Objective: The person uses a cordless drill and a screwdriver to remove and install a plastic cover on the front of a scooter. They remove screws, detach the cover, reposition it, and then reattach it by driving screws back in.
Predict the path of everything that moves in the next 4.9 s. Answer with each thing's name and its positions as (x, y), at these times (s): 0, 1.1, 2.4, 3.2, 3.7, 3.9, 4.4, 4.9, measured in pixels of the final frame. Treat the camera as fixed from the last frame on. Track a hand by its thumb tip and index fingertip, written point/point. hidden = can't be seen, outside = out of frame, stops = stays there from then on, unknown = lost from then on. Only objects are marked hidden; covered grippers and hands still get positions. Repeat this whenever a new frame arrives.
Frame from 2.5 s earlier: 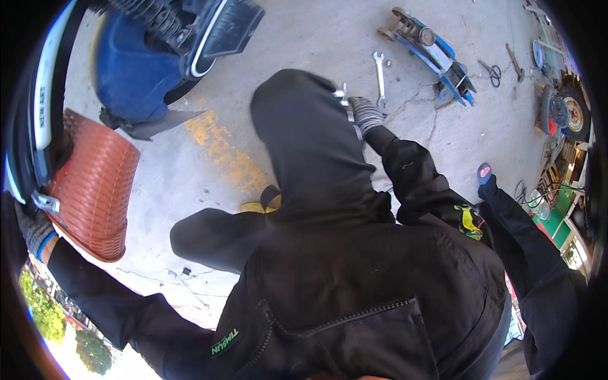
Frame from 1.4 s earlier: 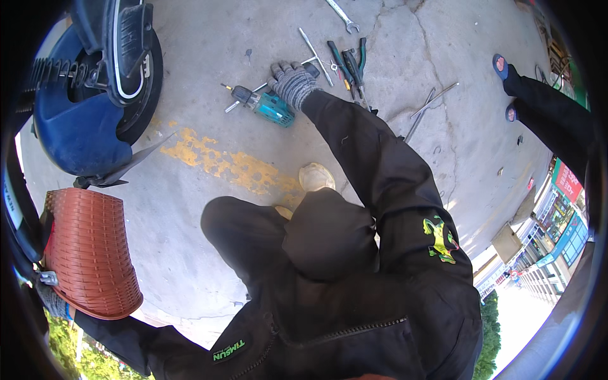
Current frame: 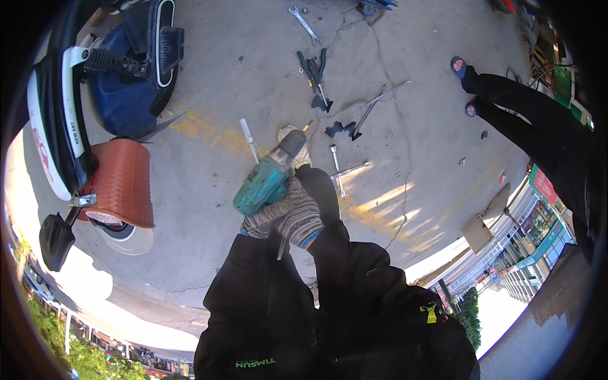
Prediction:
teal cordless drill: (267, 179) (237, 263) (225, 132) (209, 110) (207, 241) (207, 287) (209, 312) (205, 345)
metal T-handle socket wrench: (253, 149) (226, 251) (211, 118) (233, 138) (194, 236) (195, 277) (196, 303) (129, 289)
black-handled screwdriver: (316, 78) (320, 46) (286, 81) (290, 89) (279, 152) (280, 172) (273, 179) (285, 197)
left hand: (288, 205)/(280, 172) (252, 268)/(248, 264) (240, 135)/(236, 130) (221, 109)/(218, 109) (221, 244)/(217, 243) (221, 293)/(217, 290) (222, 316)/(221, 316) (205, 338)/(202, 333)
right hand: (273, 205)/(285, 173) (332, 60)/(333, 54) (292, 98)/(294, 89) (288, 99)/(293, 101) (285, 163)/(292, 164) (288, 180)/(295, 178) (279, 192)/(287, 191) (285, 213)/(294, 208)

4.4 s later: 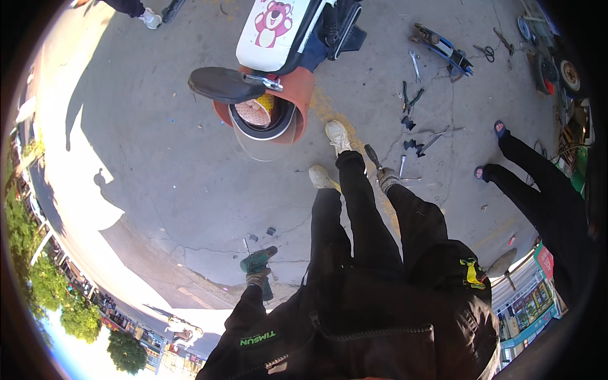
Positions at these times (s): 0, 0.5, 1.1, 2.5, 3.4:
teal cordless drill: (257, 261) (237, 293) (133, 160) outside (276, 27)
metal T-handle socket wrench: (247, 248) (187, 205) (122, 143) outside (264, 6)
black-handled screwdriver: (375, 160) (398, 164) (318, 225) (152, 31) (247, 15)
left hand: (269, 269)/(265, 270) (241, 285)/(238, 280) (133, 169)/(134, 168) outside (269, 23)/(272, 23)
right hand: (377, 170)/(381, 173) (394, 174)/(398, 175) (310, 231)/(315, 235) (144, 29)/(142, 29) (215, 4)/(216, 8)

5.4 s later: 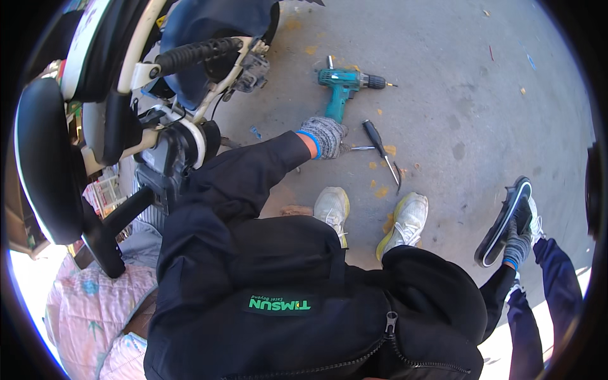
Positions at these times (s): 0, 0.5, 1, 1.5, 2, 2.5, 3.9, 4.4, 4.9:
black oblong plastic cover with silver trim: (504, 222) (439, 86) (447, 109) (449, 115) stops
small rusty screw: hidden hidden hidden hidden hidden hidden (395, 184) (311, 184) (254, 148)
left hand: (348, 149)/(340, 137) (284, 152)/(277, 140) (262, 131)/(257, 125) (407, 142)/(401, 128) (307, 178)/(311, 173) (337, 183)/(344, 174) (388, 179)/(395, 169) (304, 179)/(311, 178) (247, 170)/(252, 167)
right hand: (509, 204)/(513, 202) (459, 79)/(460, 78) (444, 105)/(459, 98) (357, 244)/(361, 235) (415, 255)/(418, 255) (440, 253)/(444, 250) (395, 194)/(412, 169) (350, 178)/(360, 145) (334, 85)/(363, 73)

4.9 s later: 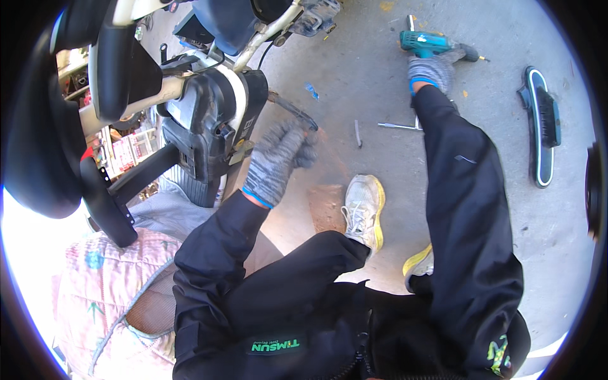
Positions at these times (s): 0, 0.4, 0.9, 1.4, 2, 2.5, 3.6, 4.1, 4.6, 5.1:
teal cordless drill: (430, 46) (475, 75) (360, 116) (362, 115) (359, 126) (358, 107) (351, 84) (368, 145) (407, 199) (407, 199)
small rusty screw: (314, 102) (266, 68) (268, 60) (267, 63) (271, 64) (270, 55) (270, 28) hidden hidden hidden
left hand: (300, 130)/(306, 127) (258, 69)/(265, 67) (256, 63)/(268, 57) (254, 64)/(269, 60) (259, 67)/(272, 60) (258, 61)/(274, 54) (239, 44)/(211, 32) (244, 69)/(252, 64) (302, 123)/(317, 117) (265, 98)/(281, 98)
right hand: (417, 51)/(450, 46) (445, 78)/(441, 59) (337, 140)/(329, 118) (342, 139)/(333, 120) (336, 143)/(328, 127) (345, 122)/(328, 116) (329, 99)/(315, 91) (364, 170)/(362, 146) (429, 181)/(426, 161) (461, 90)/(475, 84)

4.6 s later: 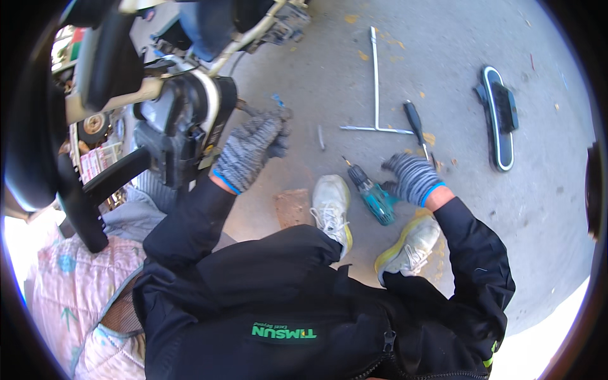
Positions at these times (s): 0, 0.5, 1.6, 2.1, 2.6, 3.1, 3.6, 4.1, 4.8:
black-handled screwdriver: (417, 128) hidden (296, 110) (303, 101) (315, 83) (299, 59) (299, 52) (295, 49) (289, 51)
small rusty screw: hidden hidden (227, 71) (228, 71) (252, 52) (250, 35) (253, 30) (250, 29) (248, 29)
left hand: (275, 121)/(288, 118) (243, 98)/(257, 99) (211, 65)/(236, 55) (209, 66)/(249, 61) (222, 33)/(170, 21) (239, 10)/outside (237, 1)/outside (235, 1)/outside outside
right hand: (395, 179)/(391, 161) (421, 92)/(434, 86) (341, 143)/(340, 115) (338, 125)/(333, 104) (338, 110)/(336, 92) (311, 88)/(313, 71) (302, 77)/(308, 64) (301, 75)/(307, 61) (293, 74)/(298, 69)

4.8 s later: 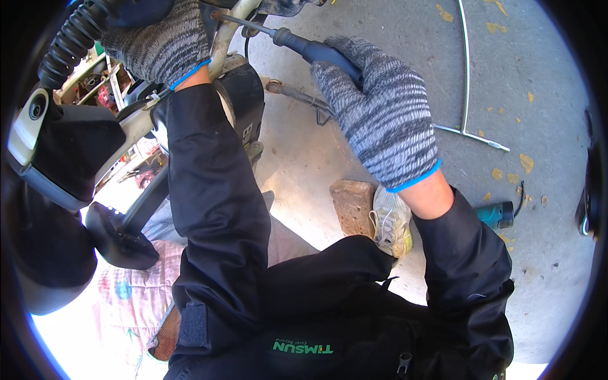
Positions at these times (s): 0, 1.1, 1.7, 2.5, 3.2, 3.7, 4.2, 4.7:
black-handled screwdriver: (293, 41) (315, 51) (326, 48) (318, 43) (315, 44) (317, 37) (320, 32) (318, 39)
left hand: outside (306, 40)/(325, 33) (306, 32)/(321, 27) (300, 28)/(316, 23) (298, 27)/(311, 17) (291, 28)/(305, 22) (301, 25)/(319, 21) (299, 29)/(312, 19)
right hand: (320, 69)/(332, 50) (341, 41)/(323, 58) (341, 79)/(354, 53) (334, 81)/(357, 56) (327, 80)/(348, 41) (329, 75)/(349, 51) (329, 62)/(347, 33) (333, 74)/(351, 53)

